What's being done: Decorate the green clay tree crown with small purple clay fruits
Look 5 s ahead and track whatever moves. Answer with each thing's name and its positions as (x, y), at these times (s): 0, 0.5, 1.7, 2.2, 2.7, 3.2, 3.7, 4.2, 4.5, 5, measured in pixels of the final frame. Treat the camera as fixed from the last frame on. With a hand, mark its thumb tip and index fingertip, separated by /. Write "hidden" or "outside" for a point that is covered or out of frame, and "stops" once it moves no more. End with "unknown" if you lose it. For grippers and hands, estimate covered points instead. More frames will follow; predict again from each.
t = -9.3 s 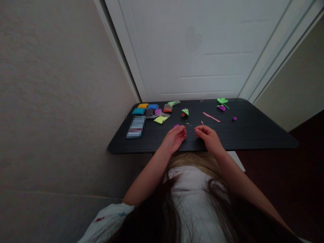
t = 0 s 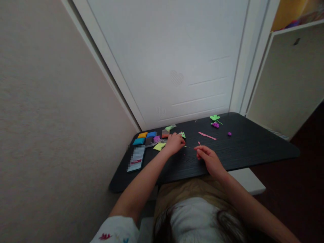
tiny yellow clay bit: hidden hidden hidden (191, 177) (185, 174) (184, 169) (180, 165) (178, 169) (180, 173) (181, 169)
left hand: (185, 143)/(185, 144) (188, 145)/(185, 144) (195, 159)/(196, 160) (191, 175)/(195, 183) (183, 169)/(189, 182) (184, 167)/(188, 172) (179, 163)/(182, 170) (177, 164)/(182, 175) (178, 166)/(183, 177) (179, 166)/(183, 172)

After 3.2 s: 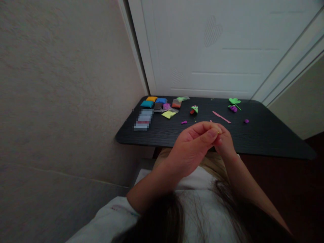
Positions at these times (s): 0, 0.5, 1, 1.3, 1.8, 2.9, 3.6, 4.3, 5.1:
tiny yellow clay bit: (218, 132) (211, 128) (208, 131) (210, 135) (213, 132) hidden (219, 135) (222, 133) (223, 133)
left hand: (217, 130)/(221, 137) (210, 126)/(213, 134) (209, 125)/(211, 138) (210, 127)/(212, 141) (212, 127)/(213, 136) (215, 131)/(218, 142) (218, 140)/(222, 133) (218, 142)/(219, 138) (194, 129)/(193, 128)
right hand: (212, 128)/(209, 126) (212, 127)/(210, 126) (212, 127)/(209, 126) (212, 127)/(209, 126) (212, 127)/(209, 126) (221, 142)/(221, 132) (222, 138)/(221, 133) (217, 144)/(218, 140) (226, 129)/(224, 130)

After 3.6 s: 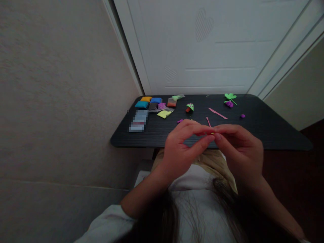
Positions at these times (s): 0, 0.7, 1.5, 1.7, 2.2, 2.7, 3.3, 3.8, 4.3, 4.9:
tiny yellow clay bit: (213, 134) (217, 131) (219, 130) (220, 131) (222, 136) (229, 148) (203, 128) (191, 119) stops
small purple clay piece: hidden hidden hidden hidden hidden (223, 148) (199, 122) (180, 120) stops
left hand: (212, 140)/(215, 132) (212, 142)/(212, 138) (190, 127)/(189, 126) (190, 127)/(190, 126) (201, 126)/(202, 125) (221, 152)/(227, 146) (197, 127)/(197, 122) (179, 121)/(179, 120) stops
right hand: (216, 137)/(214, 132) (211, 144)/(212, 139) (222, 126)/(220, 127) (223, 126)/(221, 127) (220, 128)/(222, 127) (224, 154)/(230, 151) (215, 129)/(216, 126) (197, 118)/(197, 115) (195, 118)/(195, 115) unknown

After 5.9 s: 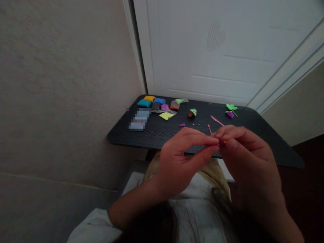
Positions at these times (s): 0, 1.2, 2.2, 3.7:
small purple clay piece: (219, 145) (212, 140) (209, 137) (194, 128)
tiny yellow clay bit: (224, 144) hidden hidden (195, 126)
left hand: (213, 151)/(222, 145) (206, 150)/(214, 141) (205, 143)/(210, 136) (193, 129)/(195, 127)
right hand: (225, 142)/(224, 141) (224, 151)/(217, 141) (220, 147)/(213, 138) (208, 130)/(210, 128)

